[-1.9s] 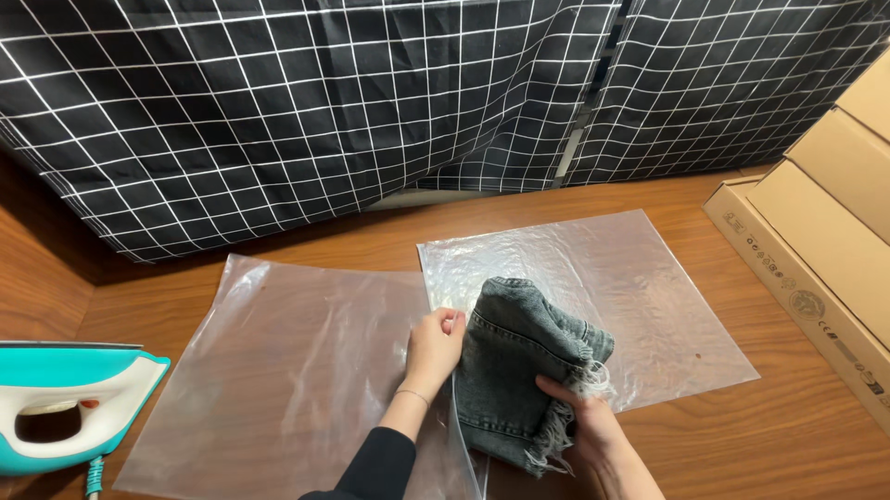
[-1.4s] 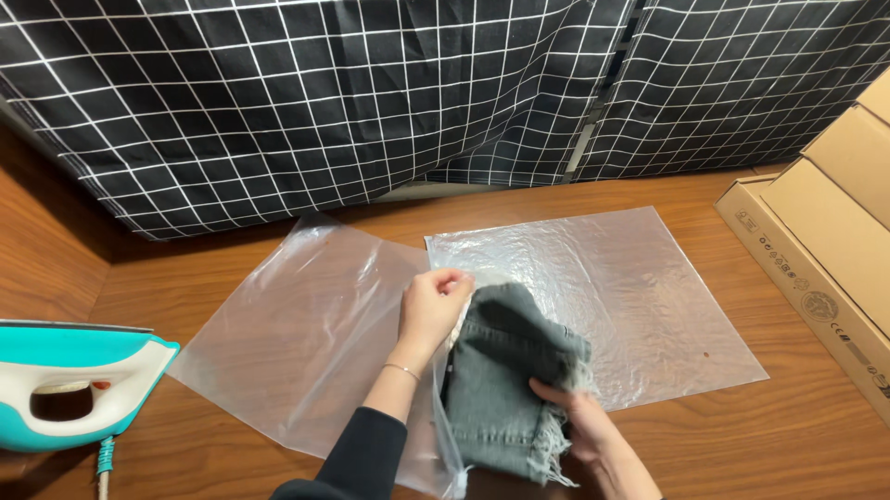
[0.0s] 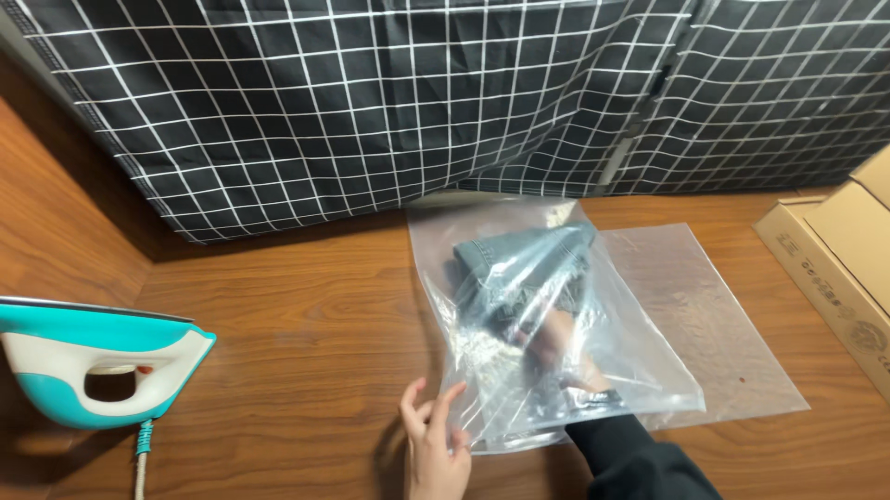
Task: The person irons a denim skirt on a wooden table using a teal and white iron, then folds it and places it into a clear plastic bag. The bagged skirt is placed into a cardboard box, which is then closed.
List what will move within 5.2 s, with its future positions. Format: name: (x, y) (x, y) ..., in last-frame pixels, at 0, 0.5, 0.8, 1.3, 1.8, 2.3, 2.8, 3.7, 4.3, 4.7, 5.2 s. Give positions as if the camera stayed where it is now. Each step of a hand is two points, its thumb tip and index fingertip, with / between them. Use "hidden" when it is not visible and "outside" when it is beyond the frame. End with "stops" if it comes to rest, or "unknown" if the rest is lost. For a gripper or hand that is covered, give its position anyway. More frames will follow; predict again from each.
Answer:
folded denim skirt: (526, 275) (512, 233) (507, 237) (507, 237) (507, 237) (507, 237) (512, 248) (513, 272) (526, 375) stops
clear plastic zip bag: (542, 331) (523, 326) (535, 328) (529, 335) (519, 336) (520, 350) (514, 350) (524, 344) (524, 373) (518, 377) (531, 354)
left hand: (445, 443)/(459, 390) (448, 471)/(473, 411) (478, 443)/(419, 395) (459, 437)/(455, 448) (461, 486)/outside (450, 491)/outside (394, 478)/(377, 497) (425, 402)/(428, 391) (422, 398)/(420, 450) (424, 391)/(416, 439) (484, 327)/(463, 275)
right hand: (531, 286)/(522, 300) (527, 261)/(531, 259) (558, 308)/(582, 293) (609, 433)/(603, 430) (464, 487)/outside (558, 467)/(560, 483) (683, 456)/(675, 464) (616, 369)/(599, 366) (631, 356)/(642, 393) (607, 362)/(628, 398) (548, 303)/(559, 265)

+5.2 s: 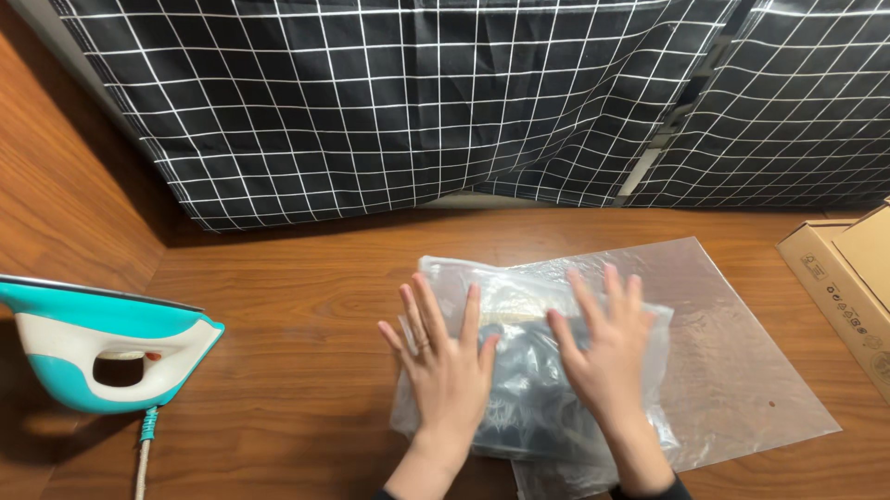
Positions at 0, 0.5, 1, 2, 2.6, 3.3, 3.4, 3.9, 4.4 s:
folded denim skirt: (528, 389) (514, 372) (504, 364) (489, 334) (486, 339) (506, 352) (514, 356) (772, 398) (827, 420)
clear plastic zip bag: (531, 372) (510, 355) (505, 342) (495, 320) (493, 329) (505, 349) (516, 352) (781, 398) (827, 420)
left hand: (485, 341)/(466, 286) (497, 317)/(484, 284) (492, 313)/(482, 284) (483, 306)/(476, 272) (480, 309)/(476, 277) (416, 337)/(416, 348) (427, 339)/(431, 343) (653, 367)/(649, 373) (533, 378)/(538, 372)
right hand: (552, 320)/(566, 282) (501, 316)/(499, 297) (497, 313)/(494, 293) (488, 301)/(490, 278) (487, 306)/(493, 281) (597, 356)/(593, 366) (617, 364)/(612, 360) outside (761, 380)/(774, 363)

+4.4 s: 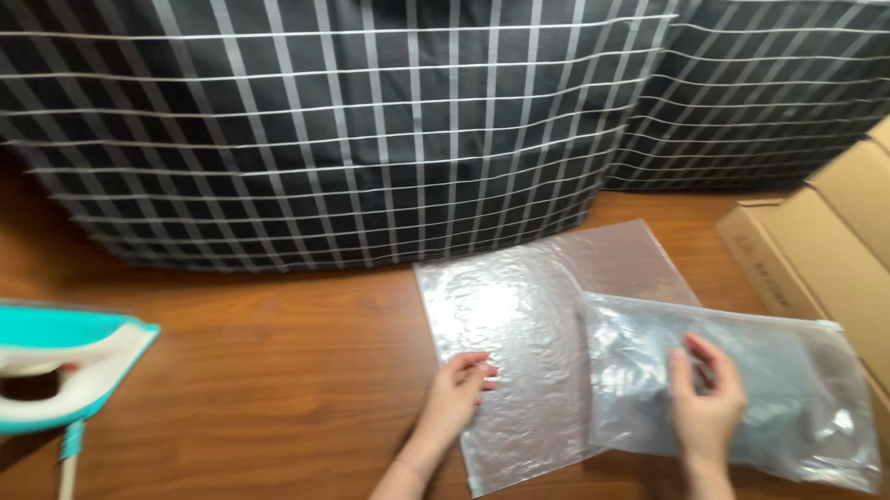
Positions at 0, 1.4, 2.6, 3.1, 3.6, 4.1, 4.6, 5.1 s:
cardboard box with hinged lid: hidden hidden outside outside outside hidden outside (283, 498)
right hand: (678, 357)/(689, 341) outside outside outside outside outside outside outside

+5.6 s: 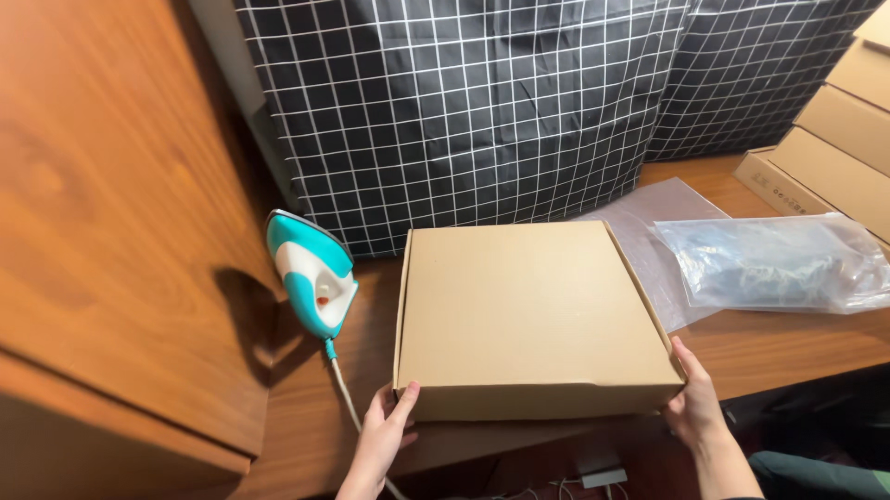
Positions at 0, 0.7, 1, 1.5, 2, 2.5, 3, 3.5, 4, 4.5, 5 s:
folded denim skirt: (765, 268) (765, 268) (765, 268) (765, 268) (765, 268) (767, 256) (749, 275) (698, 234) (539, 259) (521, 275) (529, 289)
clear plastic zip bag: (769, 264) (769, 264) (769, 264) (769, 264) (769, 264) (772, 255) (754, 272) (680, 236) (532, 265) (514, 271) (519, 285)
cardboard box with hinged lid: (528, 314) (535, 262) (536, 227) (511, 216) (498, 221) (493, 219) stops
left hand: (410, 388)/(405, 387) (413, 307)/(415, 334) (381, 97)/(407, 125) (391, 107)/(379, 99) (487, 206)/(481, 176) (695, 246)/(654, 264) (700, 221)/(692, 232) (615, 182)/(617, 180) (439, 243)/(439, 239) (426, 253)/(406, 241) (408, 195)/(406, 187)
right hand: (669, 343)/(642, 339) (638, 268)/(620, 264) (629, 271)/(616, 257) (627, 281)/(616, 268) (712, 292)/(704, 292) (872, 271)/(889, 272) (824, 287)/(822, 295) (769, 244)/(761, 249) (613, 250)/(614, 258) (588, 236)/(603, 220) (595, 171)/(591, 170)

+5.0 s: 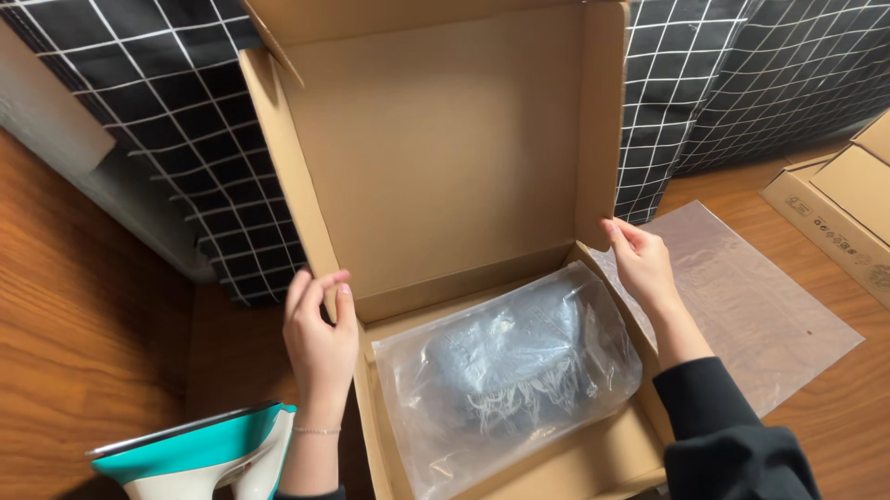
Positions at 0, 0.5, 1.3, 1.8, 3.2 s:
cardboard box with hinged lid: (470, 299) (538, 373) (524, 423) (507, 412) (471, 338)
left hand: (339, 292)/(337, 279) (344, 413)/(329, 385) outside outside (269, 371)/(226, 302)
right hand: (603, 228)/(597, 222) (669, 310)/(670, 280) (714, 391)/(698, 404) (670, 425)/(651, 426) (702, 258)/(700, 207)

